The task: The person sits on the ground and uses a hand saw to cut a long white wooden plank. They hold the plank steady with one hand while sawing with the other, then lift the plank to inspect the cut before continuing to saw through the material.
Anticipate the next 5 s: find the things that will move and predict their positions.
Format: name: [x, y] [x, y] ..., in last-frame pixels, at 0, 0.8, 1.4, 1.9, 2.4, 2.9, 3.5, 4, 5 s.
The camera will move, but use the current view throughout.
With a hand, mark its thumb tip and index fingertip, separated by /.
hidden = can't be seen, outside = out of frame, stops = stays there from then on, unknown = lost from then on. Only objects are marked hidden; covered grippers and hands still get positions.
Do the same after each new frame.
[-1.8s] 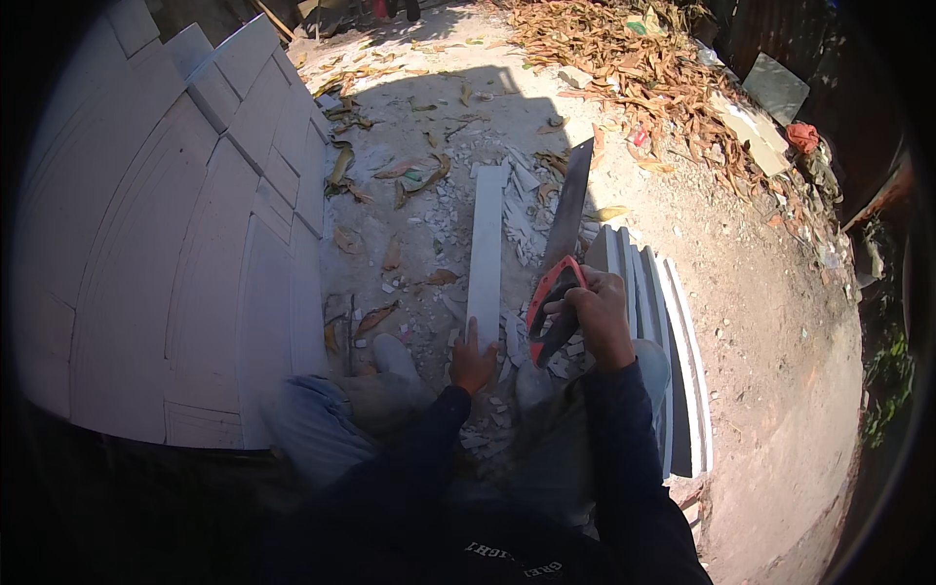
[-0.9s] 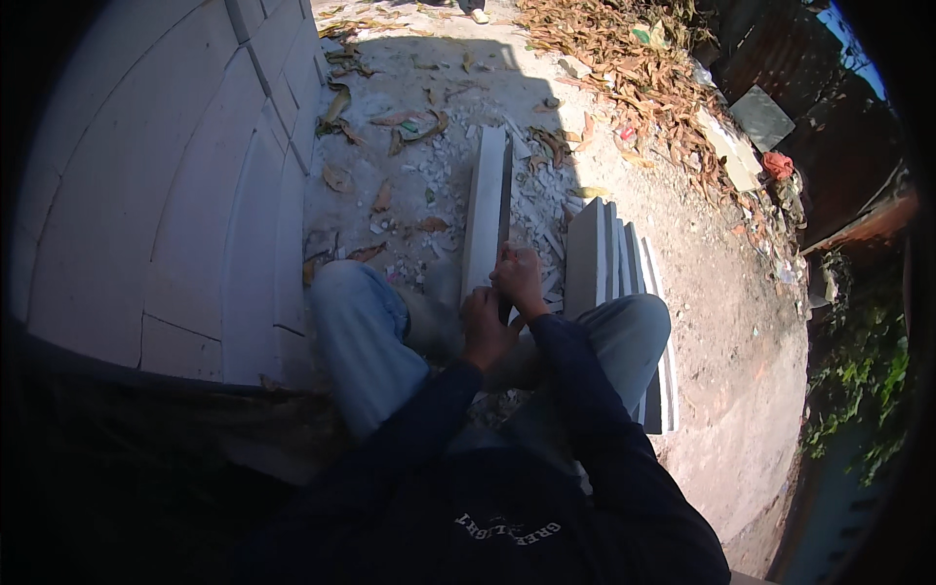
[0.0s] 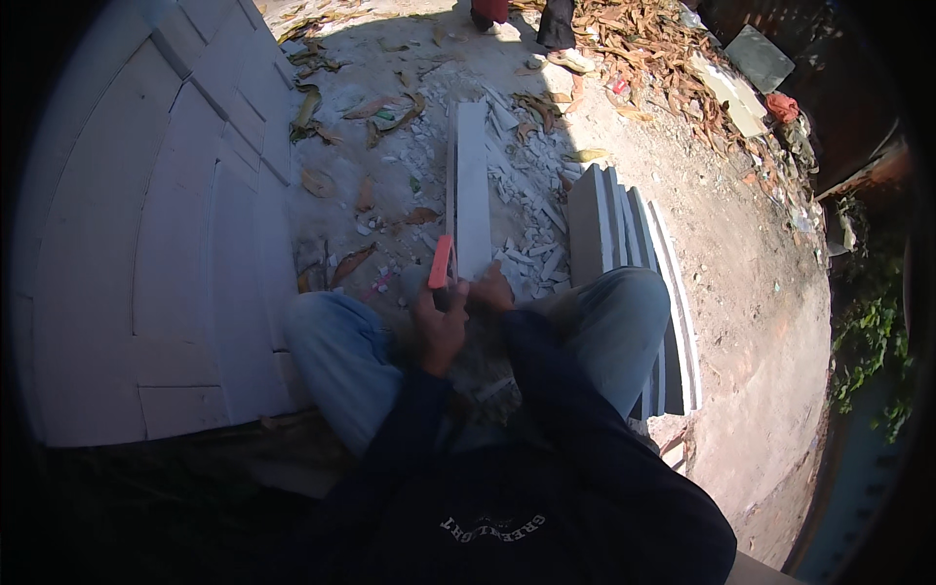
hand saw with red handle: [446, 234] [461, 240] [474, 193] [472, 191] [469, 161] [470, 150] [471, 123] [466, 118] [476, 198]
left hand: [465, 286]/[454, 286] [476, 285]/[465, 284] [495, 250]/[482, 234] [500, 250]/[474, 231] [497, 214]/[478, 192] [494, 211]/[487, 195] [497, 168]/[488, 158] [487, 165]/[479, 157] [507, 246]/[494, 230]
right hand: [457, 282]/[490, 265] [465, 300]/[494, 286] [456, 230]/[473, 209] [462, 231]/[472, 210] [465, 193]/[469, 187] [469, 182]/[474, 181] [474, 146]/[478, 146] [463, 140]/[472, 143] [478, 225]/[475, 216]

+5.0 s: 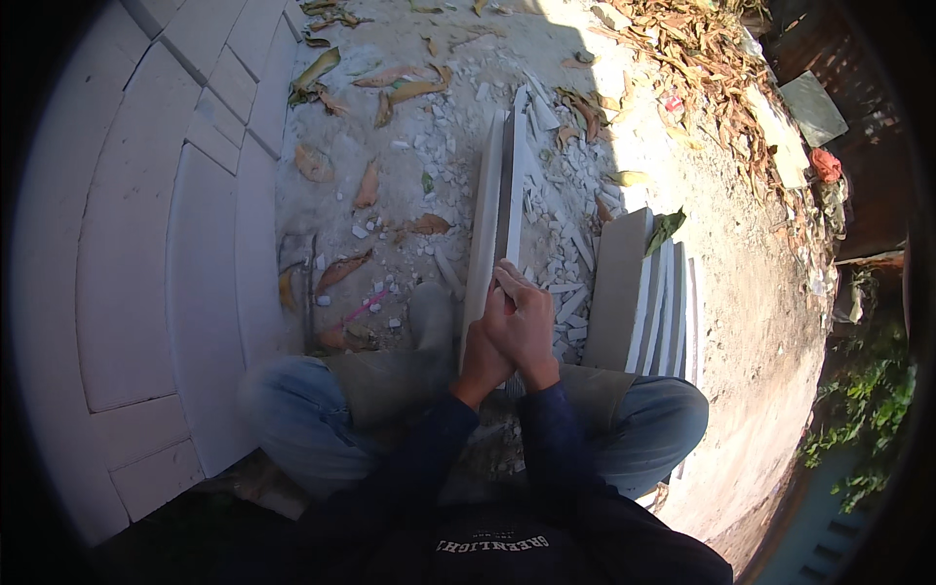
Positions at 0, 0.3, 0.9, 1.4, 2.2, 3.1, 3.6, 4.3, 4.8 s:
hand saw with red handle: [503, 234] [507, 129] [507, 123] [505, 142] [497, 164] [501, 232] [497, 265] [500, 241] [497, 257]
left hand: [532, 304]/[518, 278] [532, 199]/[525, 194] [535, 196]/[527, 190] [532, 219]/[523, 210] [528, 237]/[519, 224] [531, 306]/[511, 272] [528, 335]/[508, 298] [533, 317]/[514, 286] [530, 331]/[510, 299]
right hand: [501, 273]/[497, 257] [508, 163]/[513, 162] [510, 160]/[514, 159] [504, 184]/[508, 183] [501, 202]/[501, 193] [503, 281]/[500, 264] [498, 315]/[495, 295] [500, 289]/[498, 271] [495, 309]/[493, 291]

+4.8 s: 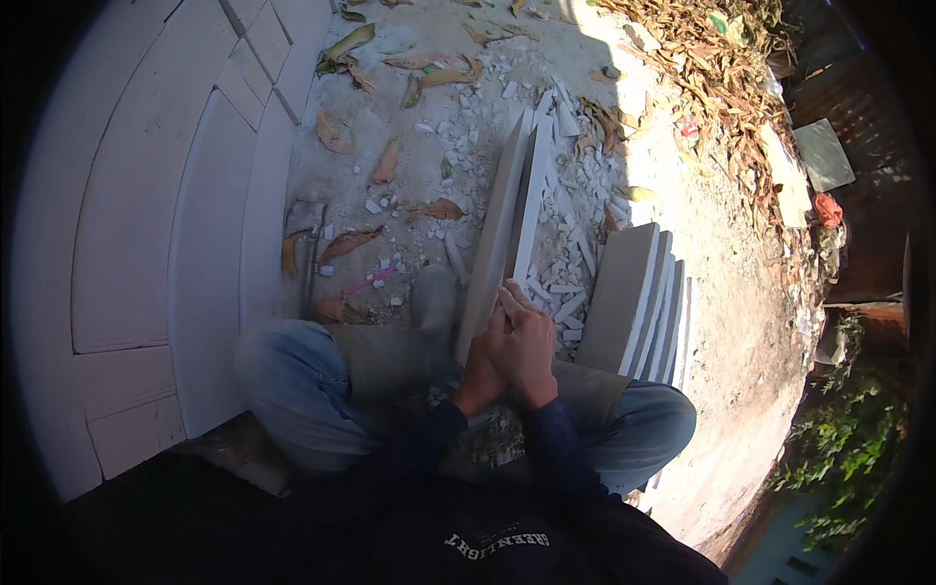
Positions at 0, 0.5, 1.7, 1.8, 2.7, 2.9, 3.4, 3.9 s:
hand saw with red handle: [513, 249] [519, 212] [511, 259] [501, 304] [528, 206] [520, 227] [528, 208] [519, 248]
left hand: [536, 324]/[520, 291] [537, 291]/[527, 269] [518, 350]/[508, 327] [515, 384]/[502, 354] [534, 282]/[529, 268] [533, 312]/[526, 293] [549, 302]/[538, 273] [539, 340]/[526, 305]
right hand: [507, 298]/[505, 280] [512, 258]/[512, 244] [493, 323]/[497, 302] [487, 365]/[490, 339] [517, 250]/[516, 236] [515, 281]/[513, 261] [529, 263]/[526, 248] [514, 303]/[514, 282]

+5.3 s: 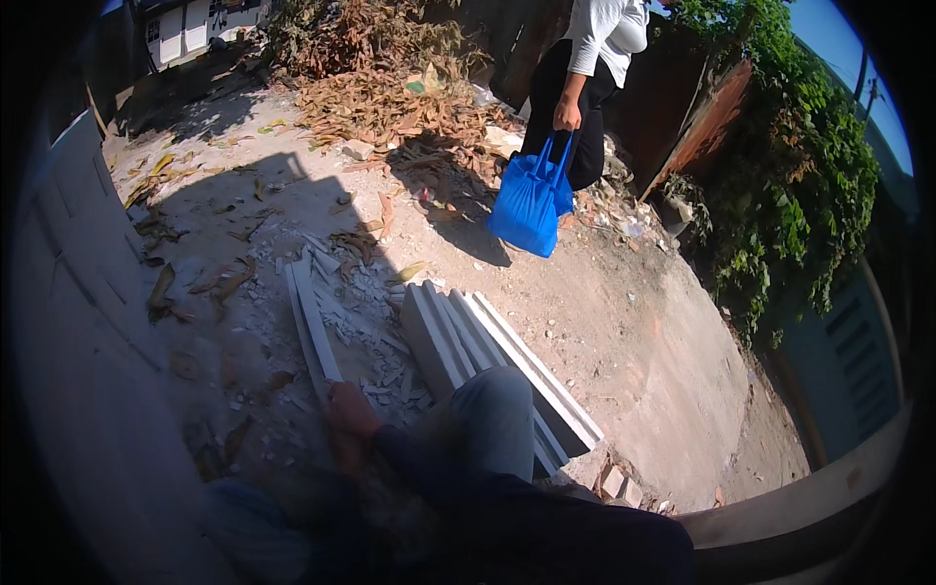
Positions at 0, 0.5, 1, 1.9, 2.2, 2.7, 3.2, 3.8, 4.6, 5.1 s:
hand saw with red handle: [320, 366] [327, 371] [315, 369] [327, 407] [320, 382] [328, 418] [338, 436] [326, 401] [328, 406] [314, 371]
right hand: [329, 404]/[331, 399] [328, 417]/[332, 406] [334, 408]/[329, 400] [349, 442]/[341, 430] [338, 419]/[334, 409] [350, 449]/[345, 440] [361, 468]/[353, 459] [348, 421]/[341, 414] [349, 440]/[341, 427] [334, 400]/[327, 388]

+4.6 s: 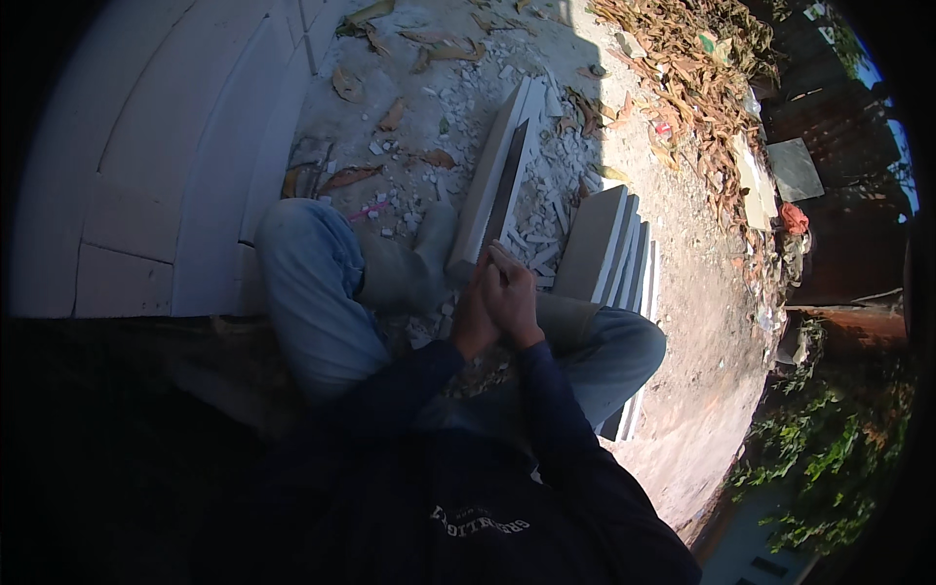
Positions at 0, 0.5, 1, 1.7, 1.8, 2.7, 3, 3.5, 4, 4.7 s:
hand saw with red handle: [497, 222] [513, 183] [506, 191] [502, 210] [502, 209] [522, 147] [516, 163] [496, 216] [482, 253] [493, 207]
left hand: [512, 301]/[498, 262] [527, 260]/[514, 240] [520, 265]/[506, 234] [515, 295]/[504, 261] [518, 295]/[506, 260] [532, 212]/[526, 202] [526, 239]/[519, 212] [503, 293]/[493, 261] [487, 331]/[468, 308] [500, 288]/[491, 266]
right hand: [492, 267]/[491, 249] [512, 223]/[510, 206] [504, 229]/[501, 214] [496, 253]/[491, 241] [499, 246]/[494, 235] [519, 179]/[515, 169] [514, 197]/[510, 185] [486, 236]/[507, 228] [460, 312]/[476, 286] [481, 250]/[483, 233]

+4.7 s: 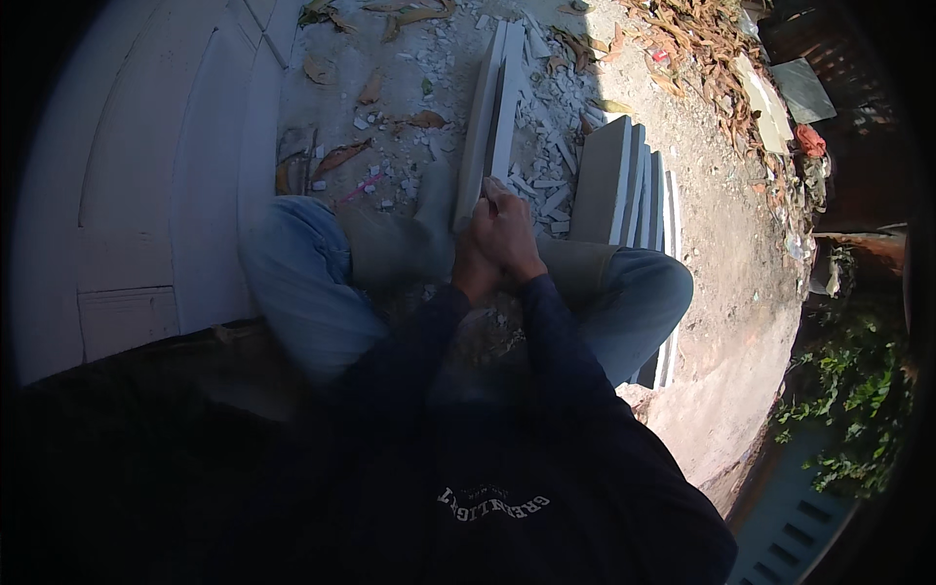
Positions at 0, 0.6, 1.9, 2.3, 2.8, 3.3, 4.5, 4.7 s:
hand saw with red handle: [488, 158] [485, 204] [477, 241] [491, 239] [492, 196] [488, 209] [486, 210] [489, 235]
left hand: [511, 241]/[499, 219] [508, 285]/[491, 263] [508, 310]/[495, 288] [517, 306]/[497, 270] [521, 286]/[507, 252] [511, 283]/[492, 249] [515, 307]/[505, 278] [517, 309]/[507, 281]
right hand: [483, 205]/[483, 186] [480, 259]/[482, 234] [476, 295]/[478, 267] [485, 290]/[489, 262] [488, 244]/[491, 218] [482, 264]/[483, 241] [485, 258]/[484, 234] [486, 295]/[485, 269]

